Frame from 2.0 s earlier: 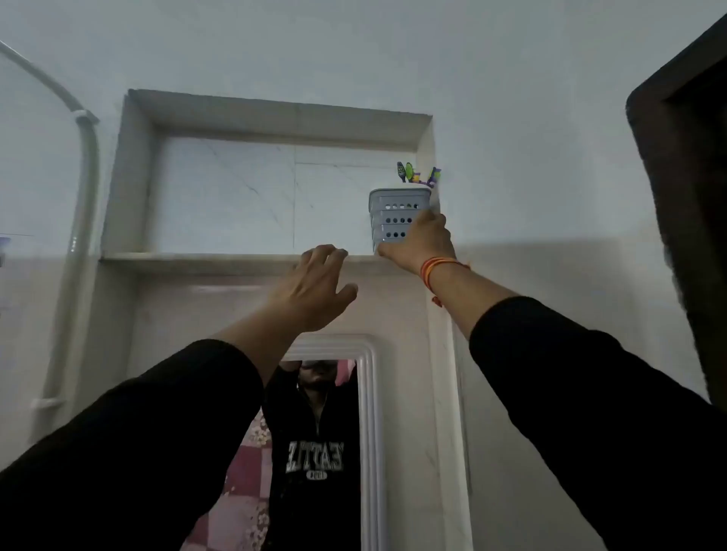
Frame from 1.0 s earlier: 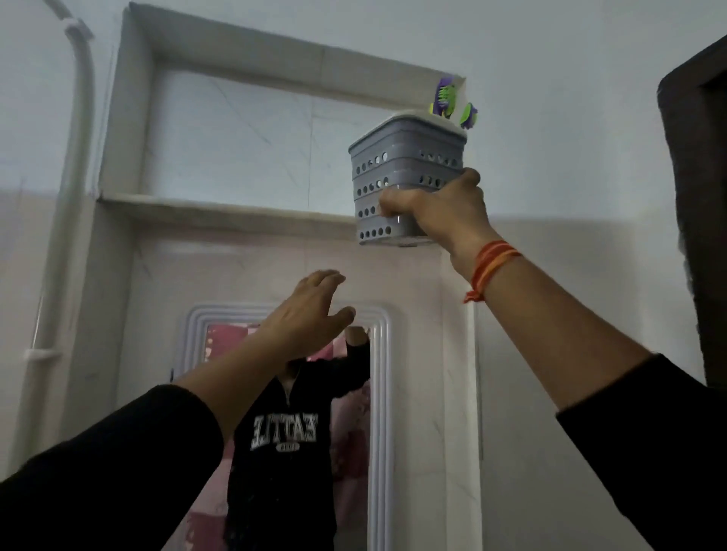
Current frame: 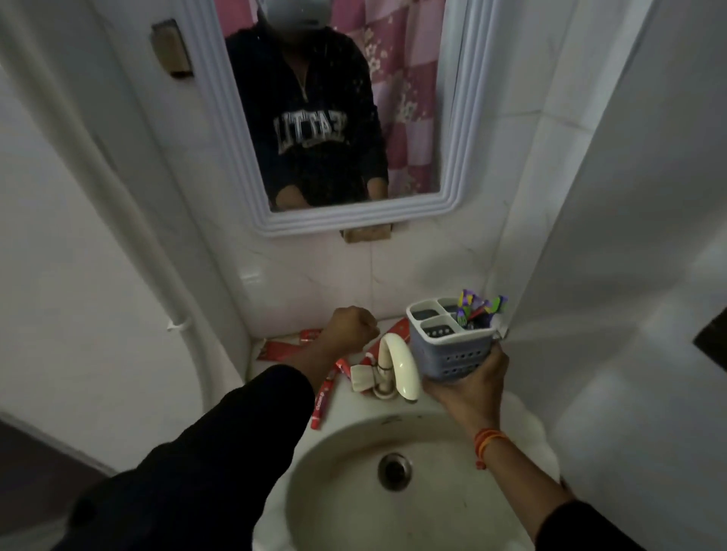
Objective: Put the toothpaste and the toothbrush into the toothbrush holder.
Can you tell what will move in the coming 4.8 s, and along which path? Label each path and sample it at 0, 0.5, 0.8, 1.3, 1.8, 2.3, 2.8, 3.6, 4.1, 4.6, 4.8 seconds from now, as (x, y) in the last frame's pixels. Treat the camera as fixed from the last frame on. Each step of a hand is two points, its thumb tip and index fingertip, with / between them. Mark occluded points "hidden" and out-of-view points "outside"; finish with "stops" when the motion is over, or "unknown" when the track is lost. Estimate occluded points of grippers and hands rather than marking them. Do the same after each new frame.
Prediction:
gray toothbrush holder with toothbrushes: (451, 340) (446, 364) stops
large red toothpaste tube: (394, 333) (411, 327) (421, 300) (476, 318) (463, 334) stops
small red toothpaste tube: (341, 340) (341, 340) (341, 340) (341, 340) (341, 340) (369, 328) (451, 316) (450, 341) stops
small red toothpaste tube: (312, 334) (312, 334) (312, 334) (312, 334) (312, 334) (312, 334) hidden hidden (369, 320) (432, 319) (429, 340)
left hand: (377, 333)/(374, 330) (395, 348)/(388, 345) (412, 313)/(409, 307) (458, 324)/(451, 319) (374, 324)/(378, 319) (371, 333)/(369, 329) (435, 323)/(442, 309) (363, 323)/(364, 313) (363, 328)/(365, 322) (419, 321)/(420, 309) (422, 341)/(420, 327)
right hand: (421, 383)/(478, 336) (421, 412)/(471, 368) (432, 396)/(450, 366) (443, 402)/(447, 372) (440, 407)/(446, 378) (440, 412)/(445, 386) (438, 406)/(447, 378) (440, 406)/(448, 372) (440, 406)/(447, 380) stops

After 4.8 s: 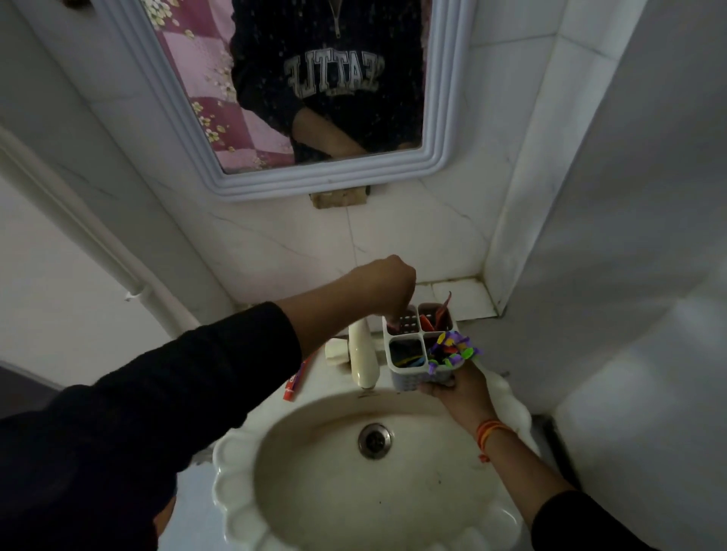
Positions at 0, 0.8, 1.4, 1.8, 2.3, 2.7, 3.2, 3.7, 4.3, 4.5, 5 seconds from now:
small red toothpaste tube: (427, 323) (424, 325) (416, 321) (422, 325) (427, 326) (421, 326) (411, 324) (420, 328) (436, 337) stops
small red toothpaste tube: (396, 322) (407, 328) (410, 331) (406, 328) hidden hidden hidden hidden hidden hidden hidden
small red toothpaste tube: (319, 331) (319, 331) (338, 313) (384, 278) (398, 322) (407, 327) stops
red Colgate toothpaste tube: (296, 381) (296, 381) (296, 381) (296, 381) (296, 381) (296, 381) (295, 376) (325, 301) (410, 346) (412, 359) (401, 358)
left hand: (394, 321)/(396, 305) (321, 335)/(330, 319) (326, 304)/(332, 299) (379, 260)/(377, 246) (398, 322)/(393, 305) (331, 316)/(323, 315) (311, 352)/(302, 331) (334, 285)/(329, 283) (424, 310)/(425, 299) (412, 330)/(413, 319) (388, 316)/(387, 309)

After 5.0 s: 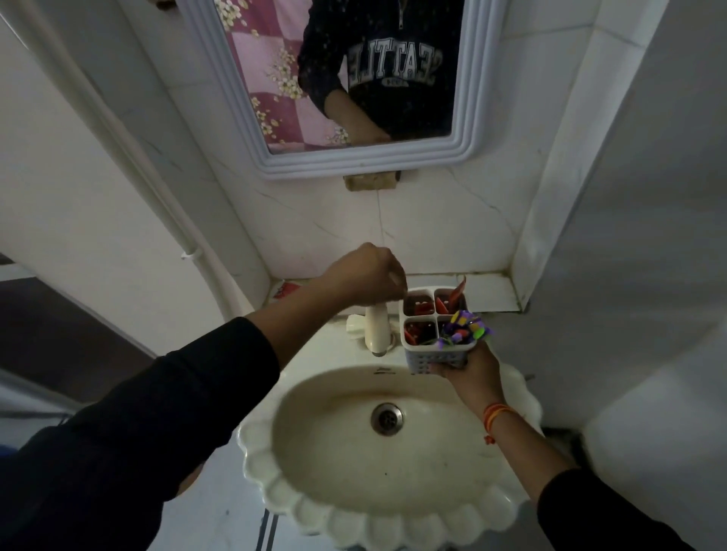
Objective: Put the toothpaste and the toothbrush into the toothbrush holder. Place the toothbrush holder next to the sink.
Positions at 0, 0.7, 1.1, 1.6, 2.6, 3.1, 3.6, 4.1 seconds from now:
gray toothbrush holder with toothbrushes: (437, 327) (434, 324) (439, 325) (435, 324) (438, 333) (439, 333) (437, 329) (480, 284)
large red toothpaste tube: (456, 295) (455, 298) (461, 298) (456, 295) (456, 297) (456, 296) (455, 297) (495, 248)
red Colgate toothpaste tube: (413, 334) (413, 337) (419, 338) (411, 332) (412, 336) (412, 339) (412, 339) (457, 285)
red tube with white cap: (287, 290) (307, 296) (318, 287) (373, 235) (420, 320) (423, 325) (419, 326) (464, 271)
left hand: (403, 292)/(403, 286) (311, 304)/(310, 291) (332, 300)/(322, 285) (375, 232)/(378, 206) (415, 303)/(425, 297) (424, 305)/(427, 300) (421, 284)/(407, 294) (468, 243)/(451, 257)
right hand: (429, 370)/(446, 337) (421, 365)/(435, 340) (428, 372)/(447, 333) (418, 366)/(444, 334) (423, 367)/(445, 333) (425, 368)/(446, 333) (424, 365)/(445, 333) (475, 317)/(495, 291)

